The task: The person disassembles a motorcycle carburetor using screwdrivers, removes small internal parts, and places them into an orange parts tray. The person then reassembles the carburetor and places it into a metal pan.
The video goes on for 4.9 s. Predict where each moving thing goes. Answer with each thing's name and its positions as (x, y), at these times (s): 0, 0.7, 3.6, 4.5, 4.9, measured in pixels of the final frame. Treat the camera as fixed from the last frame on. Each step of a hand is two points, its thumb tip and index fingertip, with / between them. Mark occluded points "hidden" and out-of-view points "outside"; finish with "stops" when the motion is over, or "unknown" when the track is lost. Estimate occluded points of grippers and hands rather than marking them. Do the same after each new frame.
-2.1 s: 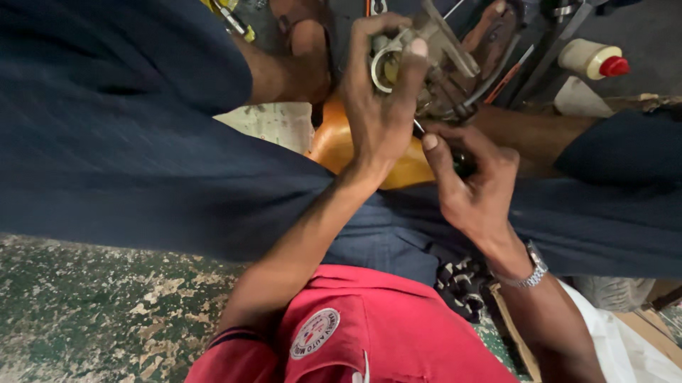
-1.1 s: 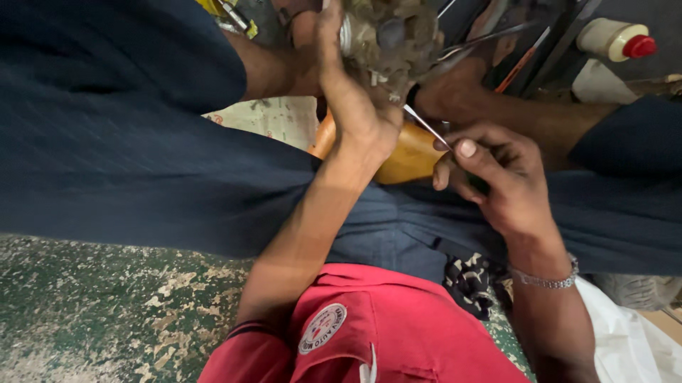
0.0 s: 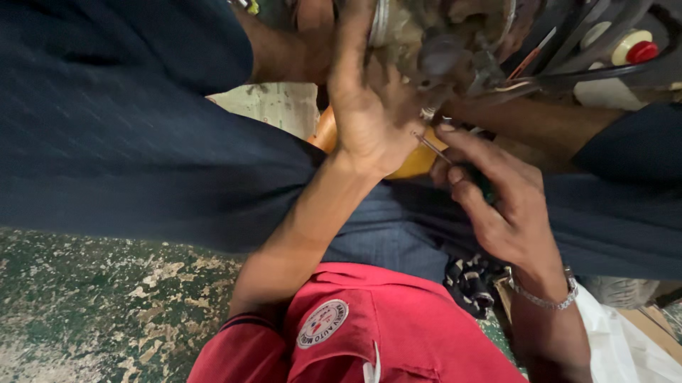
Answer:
metal carburetor with hoses: (442, 45) (443, 48) (364, 24) (402, 28) (412, 37)
green-handled screwdriver: (464, 172) (481, 180) outside (579, 174) (467, 145)
left hand: (351, 28)/(406, 14) (361, 21)/(422, 8) (295, 31)/outside (335, 10)/outside (351, 16)/(393, 4)
right hand: (454, 175)/(445, 132) (444, 183)/(439, 139) outside (587, 169)/(662, 165) (476, 148)/(525, 174)

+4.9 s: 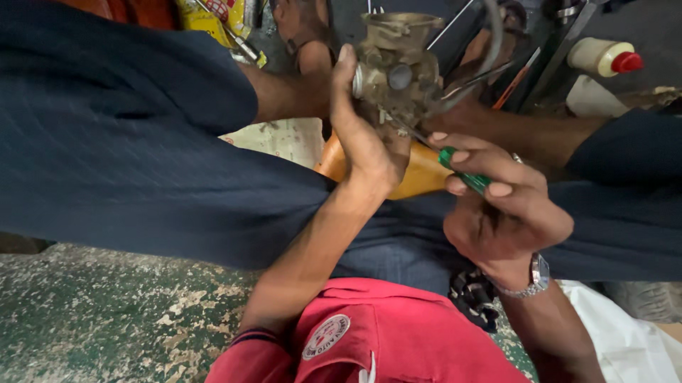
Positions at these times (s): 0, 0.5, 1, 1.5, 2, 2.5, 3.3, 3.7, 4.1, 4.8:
metal carburetor with hoses: (396, 70) (402, 71) (406, 72) (411, 74) (413, 75) (394, 80) (355, 53) outside hidden hidden
green-handled screwdriver: (450, 160) (433, 149) (433, 153) (441, 150) (480, 136) (527, 181) (436, 169) (396, 174) (553, 34) outside
left hand: (341, 58)/(377, 44) (347, 61)/(382, 49) (358, 57)/(380, 47) (370, 60)/(383, 46) (368, 51)/(385, 48) (343, 52)/(375, 41) (294, 63)/(317, 29) (80, 70)/outside unknown
right hand: (461, 162)/(503, 181) (432, 160)/(475, 177) (416, 139)/(471, 173) (434, 136)/(480, 164) (479, 135)/(538, 132) (514, 173)/(598, 164) (418, 160)/(422, 155) (353, 167)/(366, 138) (520, 38)/outside outside

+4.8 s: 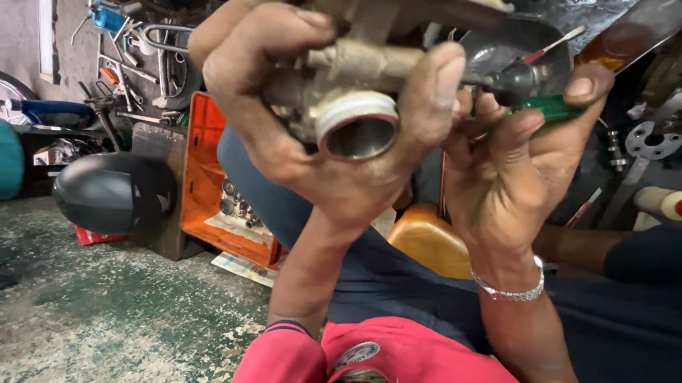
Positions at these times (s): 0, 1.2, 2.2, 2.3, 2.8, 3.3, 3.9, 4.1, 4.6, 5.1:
metal carburetor with hoses: (357, 69) (291, 165) (277, 159) (267, 153) (280, 138) (252, 125) (337, 115) (353, 102) (371, 121) (326, 93)
green-handled screwdriver: (527, 107) (452, 222) (421, 262) (420, 263) (426, 218) (440, 246) (468, 214) (444, 177) (489, 166) (524, 157)
left hand: (374, 88)/(242, 18) (223, 179)/(262, 134) (223, 189)/(226, 134) (225, 190)/(216, 133) (269, 179)/(226, 139) (188, 156)/(229, 141) (315, 153)/(281, 114) (355, 144)/(329, 104) (356, 124)/(352, 90) (273, 119)/(277, 91)
right hand: (530, 120)/(558, 102) (460, 239)/(434, 202) (398, 269)/(401, 239) (398, 266)/(408, 233) (422, 214)/(452, 185) (443, 246)/(469, 207) (450, 219)/(453, 196) (454, 198)/(453, 179) (477, 162)/(468, 155) (564, 167)/(546, 166)

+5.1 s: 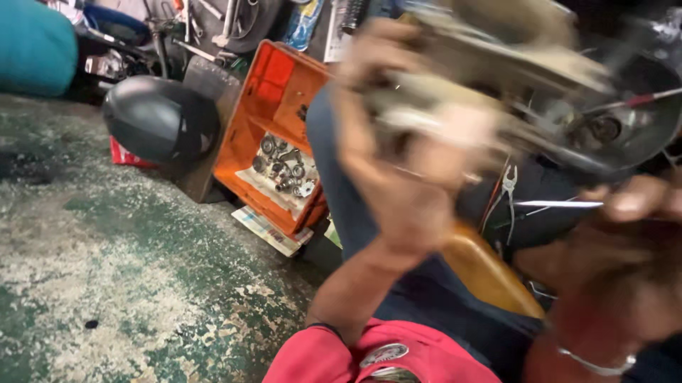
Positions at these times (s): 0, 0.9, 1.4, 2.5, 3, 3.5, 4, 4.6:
metal carburetor with hoses: (480, 85) (433, 136) (424, 162) (421, 120) (439, 91) (402, 72) (407, 92) (416, 100)
green-handled screwdriver: (607, 204) (602, 259) (562, 247) (512, 259) (532, 223) (569, 218) (568, 236) (596, 233)
left hand: (412, 98)/(416, 67) (376, 120)/(402, 104) (372, 144)/(404, 126) (391, 132)/(367, 82) (427, 130)/(374, 90) (379, 98)/(336, 49) (329, 81)/(366, 61) (337, 79)/(369, 83)
right hand: (654, 227)/(629, 221) (666, 298)/(588, 248) (620, 272)/(554, 243) (486, 270)/(516, 254) (536, 225)/(611, 217) (589, 227)/(647, 222) (618, 241)/(573, 237) (608, 238)/(571, 231)

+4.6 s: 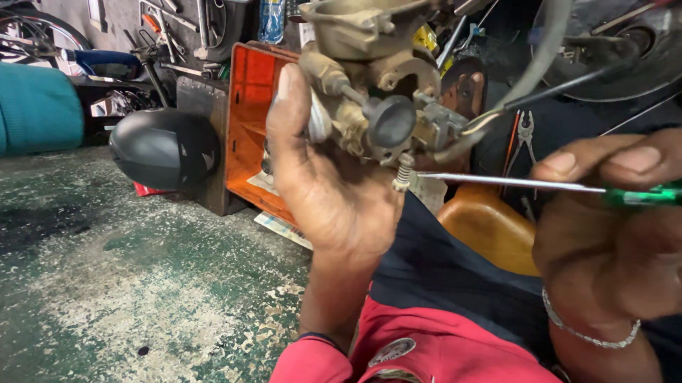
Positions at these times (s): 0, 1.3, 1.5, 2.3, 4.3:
metal carburetor with hoses: (371, 85) (406, 87) (409, 74) (346, 82) hidden
green-handled screwdriver: (602, 193) (617, 129) (615, 138) (566, 149) (667, 179)
left hand: (279, 86)/(315, 80) (317, 91)/(340, 61) (339, 106)/(337, 68) (307, 175)/(273, 125) unknown
right hand: (615, 199)/(576, 193) (616, 154)/(601, 143) (620, 79)/(608, 71) (595, 141)/(515, 102) outside

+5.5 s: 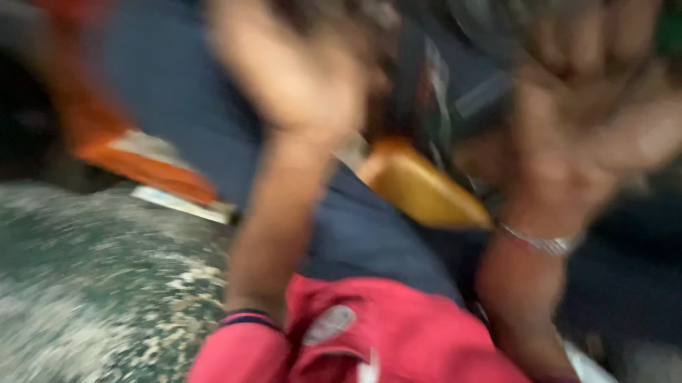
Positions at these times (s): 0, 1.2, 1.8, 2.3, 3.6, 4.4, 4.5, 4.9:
metal carburetor with hoses: (330, 16) outside (372, 27) (380, 28) outside outside outside outside
green-handled screwdriver: hidden hidden (554, 97) (557, 87) (481, 107) stops
round metal pan: outside outside outside outside outside (498, 2) stops
right hand: outside/(635, 90) (562, 40)/(543, 69) (593, 59)/(580, 57) (575, 59)/(567, 61) (491, 31)/(490, 37) (489, 56)/(497, 57) (483, 66)/(493, 67) (441, 135)/(447, 107)

